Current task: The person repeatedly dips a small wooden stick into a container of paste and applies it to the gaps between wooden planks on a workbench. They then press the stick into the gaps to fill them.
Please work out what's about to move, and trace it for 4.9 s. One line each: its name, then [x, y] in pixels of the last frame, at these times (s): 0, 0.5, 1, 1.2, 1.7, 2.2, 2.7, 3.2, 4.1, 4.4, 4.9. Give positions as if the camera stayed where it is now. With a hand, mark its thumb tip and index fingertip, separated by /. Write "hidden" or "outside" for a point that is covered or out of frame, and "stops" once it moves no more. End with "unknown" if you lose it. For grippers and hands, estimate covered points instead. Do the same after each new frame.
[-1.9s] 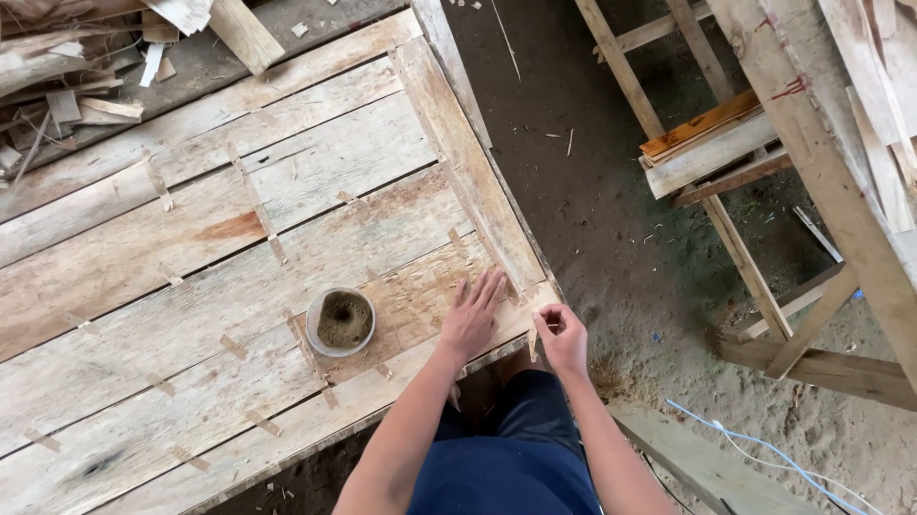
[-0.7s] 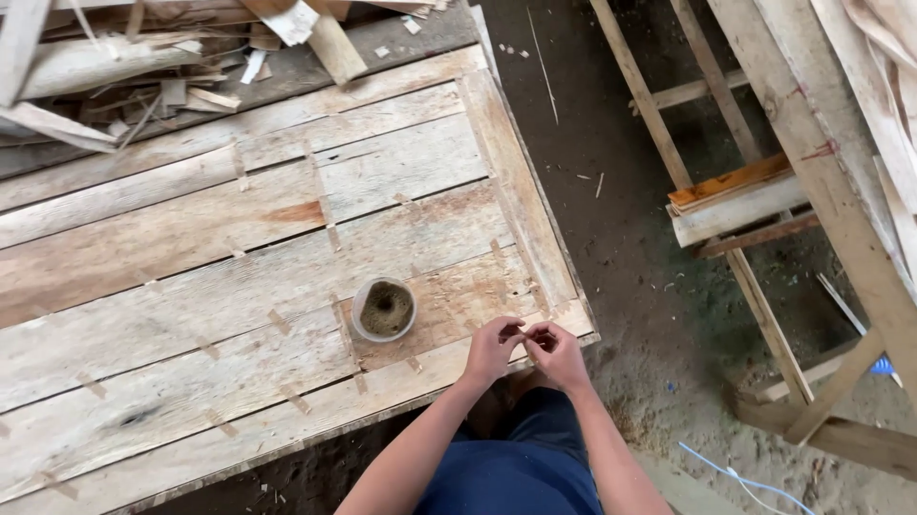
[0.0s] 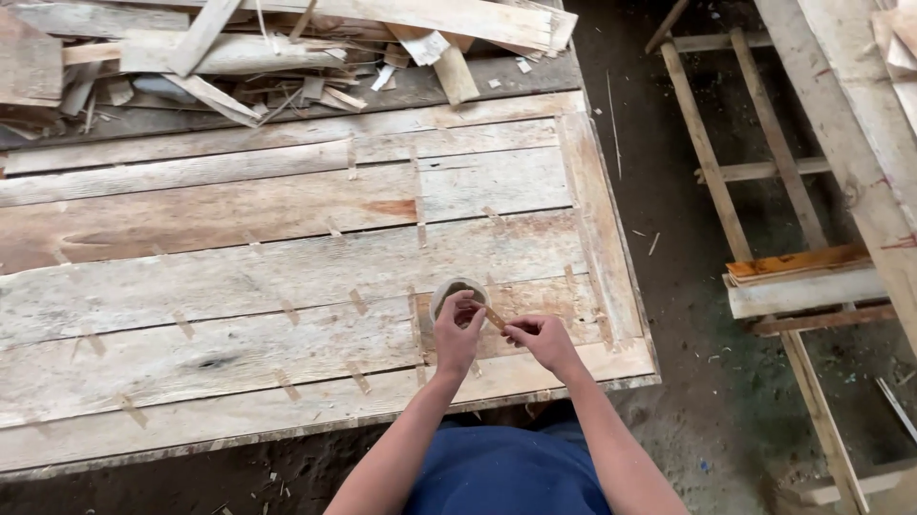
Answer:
short brown tape strip: [496, 319] [461, 288] [449, 275] [448, 276] [444, 277] [453, 299] [460, 304] [450, 299] [494, 282] [539, 206] [546, 138]
left hand: [484, 311]/[473, 292] [443, 279]/[430, 265] [433, 268]/[419, 251] [436, 269]/[425, 251] [428, 272]/[417, 258] [436, 295]/[421, 283] [455, 338]/[460, 296] [459, 344]/[468, 298] [464, 340]/[456, 285] [480, 272]/[473, 254] [490, 172]/[493, 160]
right hand: [503, 328]/[503, 325] [472, 300]/[476, 295] [475, 270]/[478, 274] [465, 258]/[459, 276] [456, 288]/[458, 280] [471, 303]/[471, 298] [479, 305]/[480, 302] [470, 302]/[473, 300] [507, 288]/[511, 286] [552, 218]/[553, 219] [552, 146]/[553, 148]

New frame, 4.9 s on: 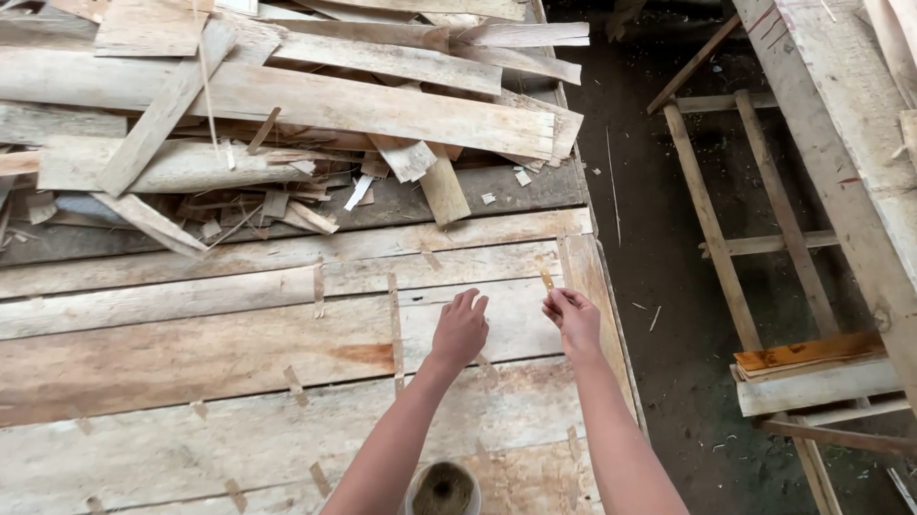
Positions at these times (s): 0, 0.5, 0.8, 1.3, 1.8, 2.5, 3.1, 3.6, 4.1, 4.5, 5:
short brown tape strip: [546, 279] [537, 252] [539, 257] [539, 256] [538, 258] [551, 308] [473, 410] [435, 495] [435, 495] [438, 494] [511, 417]
left hand: [481, 321]/[484, 303] [507, 270]/[520, 245] [513, 267]/[536, 244] [510, 271]/[538, 251] [515, 271]/[538, 251] [529, 274]/[538, 253] [468, 409]/[455, 393] [427, 504]/[403, 478] [430, 493]/[409, 464] stops
right hand: [553, 291]/[554, 291] [542, 262]/[544, 262] [542, 259]/[543, 260] [537, 257]/[541, 257] [537, 259]/[537, 259] [552, 314]/[575, 302] [479, 414]/[495, 400] [448, 492]/[451, 481] [447, 489]/[447, 478] [448, 488]/[445, 482] [515, 429]/[536, 415]

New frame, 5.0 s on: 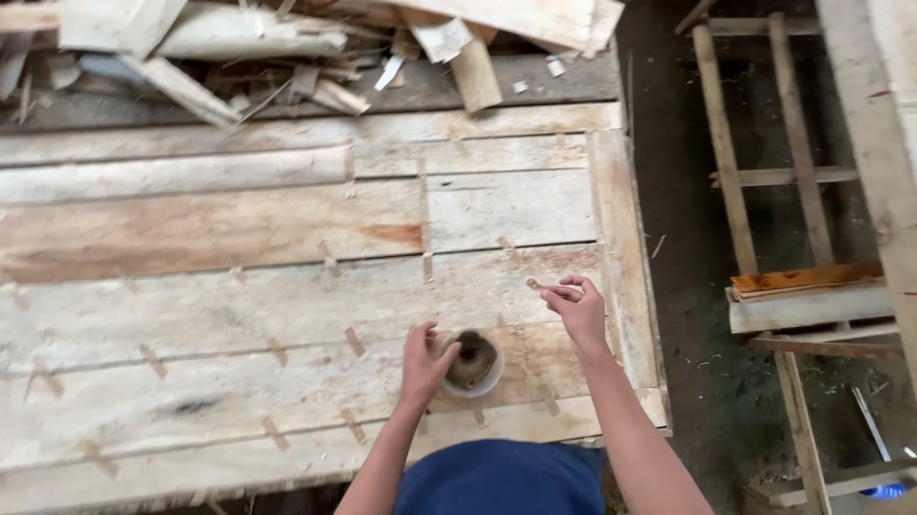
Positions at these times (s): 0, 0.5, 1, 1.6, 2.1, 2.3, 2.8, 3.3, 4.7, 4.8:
white plastic cup with brown paste: [471, 363] [471, 363] [471, 363] [471, 363] [471, 363] [471, 363] [471, 363] [471, 363] [455, 341] [417, 347]
short brown tape strip: [536, 286] [569, 239] [572, 242] [575, 237] [570, 233] [573, 237] [573, 237] [573, 237] hidden hidden
left hand: [460, 347]/[436, 324] [489, 281]/[489, 265] [543, 267]/[570, 244] [545, 259]/[572, 238] [542, 255]/[568, 223] [547, 257]/[568, 223] [532, 279]/[547, 237] [420, 318]/[419, 283] outside outside
right hand: [541, 294]/[560, 285] [571, 246]/[588, 244] [574, 244]/[590, 244] [575, 261]/[575, 238] [563, 262]/[567, 237] [566, 271]/[567, 252] [559, 263]/[564, 241] [523, 282]/[533, 254] [476, 356]/[474, 352] [433, 362]/[433, 363]

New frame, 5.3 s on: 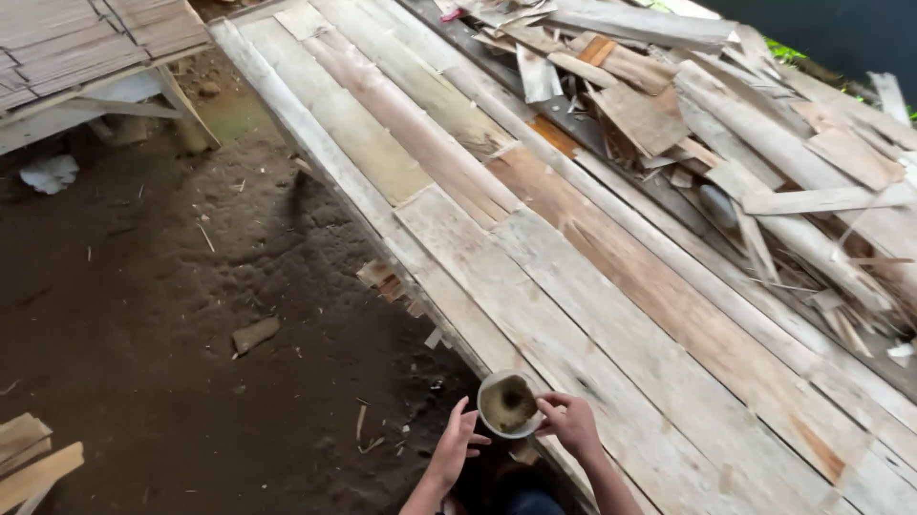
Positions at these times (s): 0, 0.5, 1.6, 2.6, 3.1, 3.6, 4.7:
white plastic cup with brown paste: [509, 405] [355, 312] [359, 119] [396, 80] stops
long perforated brown tape strip: hidden hidden [506, 22] [506, 22] [508, 16] outside outside
left hand: [472, 411]/[464, 399] [331, 326]/[332, 313] [343, 118]/[353, 113] [379, 66]/[379, 67] [374, 56]/[367, 61] [372, 26]/[370, 32] outside
right hand: [537, 402]/[532, 402] [417, 266]/[428, 245] [386, 174]/[383, 177] [469, 20]/[468, 25] [493, 21]/[493, 24] outside outside

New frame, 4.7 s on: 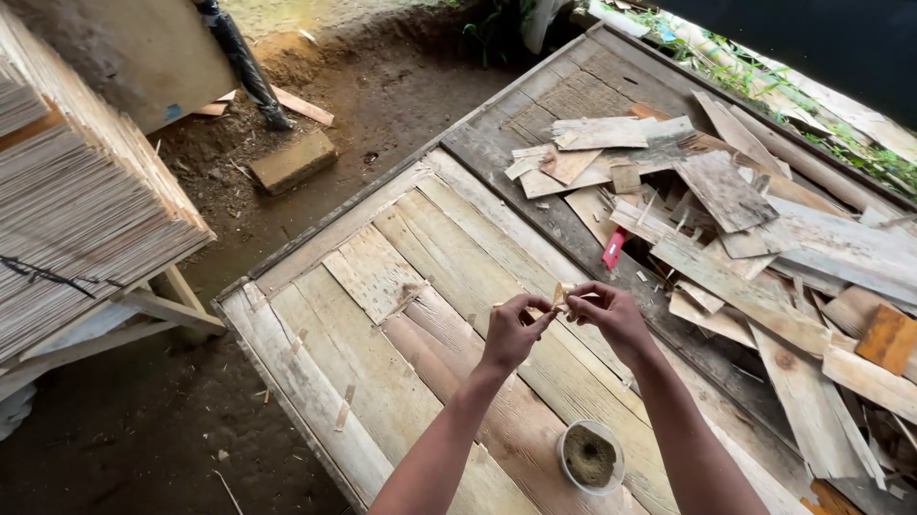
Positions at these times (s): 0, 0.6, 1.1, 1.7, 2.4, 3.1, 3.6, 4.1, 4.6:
long perforated brown tape strip: [559, 298] [519, 340] [513, 339] [533, 319] [544, 328] [571, 412] [699, 464] [681, 445] [692, 456]
curled brown tape strip: hidden [577, 259] [611, 282] [614, 278] [598, 293] [587, 305] [530, 304] [675, 223] [718, 223]
left hand: [556, 315]/[552, 307] [523, 303]/[521, 296] [504, 294]/[489, 275] [524, 300]/[506, 282] [545, 310]/[523, 288] [560, 349]/[542, 313] [562, 310]/[567, 315] [675, 228]/[697, 217] [722, 207]/[722, 212]
right hand: [569, 300]/[568, 295] [588, 253]/[590, 250] [505, 277]/[504, 276] [530, 285]/[528, 282] [542, 345]/[543, 338] [596, 469]/[593, 466] [709, 496]/[709, 489] [685, 476]/[685, 469] [700, 490]/[699, 483]

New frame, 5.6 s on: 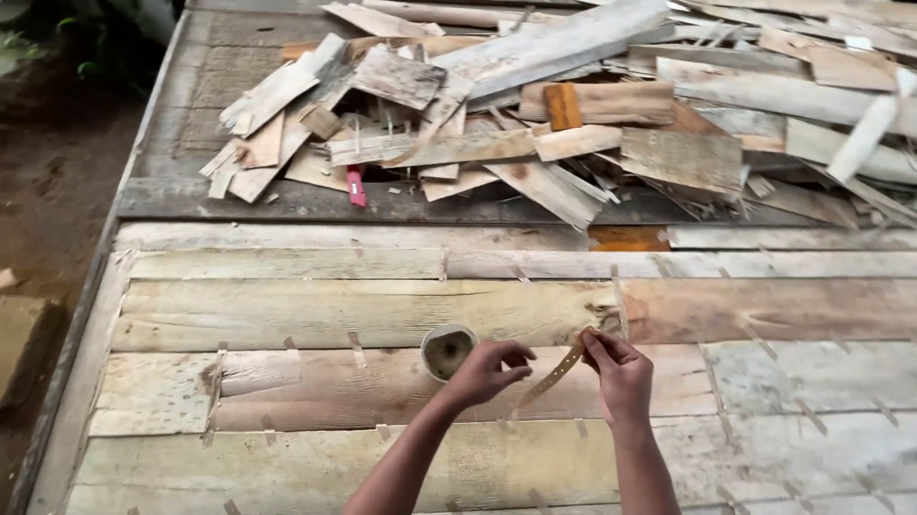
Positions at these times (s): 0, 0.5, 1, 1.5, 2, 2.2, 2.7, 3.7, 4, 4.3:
white plastic cup with brown paste: [450, 352] [449, 352] [494, 391] [573, 459] [608, 458] [626, 463] [536, 483] [615, 491] [693, 462] [765, 438]
long perforated brown tape strip: [553, 373] [619, 392] [635, 460] [765, 475] [824, 493] [834, 503] outside outside outside outside
left hand: [530, 371]/[534, 360] [427, 345]/[423, 332] [463, 399]/[464, 377] [548, 463]/[543, 442] [590, 478]/[579, 458] [608, 478]/[598, 457] outside/[515, 510] outside/[591, 499] [680, 481]/[669, 467] [743, 452]/[741, 434]
right hand: [588, 338]/[585, 332] [622, 374]/[624, 370] [668, 414]/[667, 407] [782, 444]/[784, 437] [811, 453]/[808, 437] [832, 456]/[816, 448] [786, 448]/[790, 451] outside outside outside

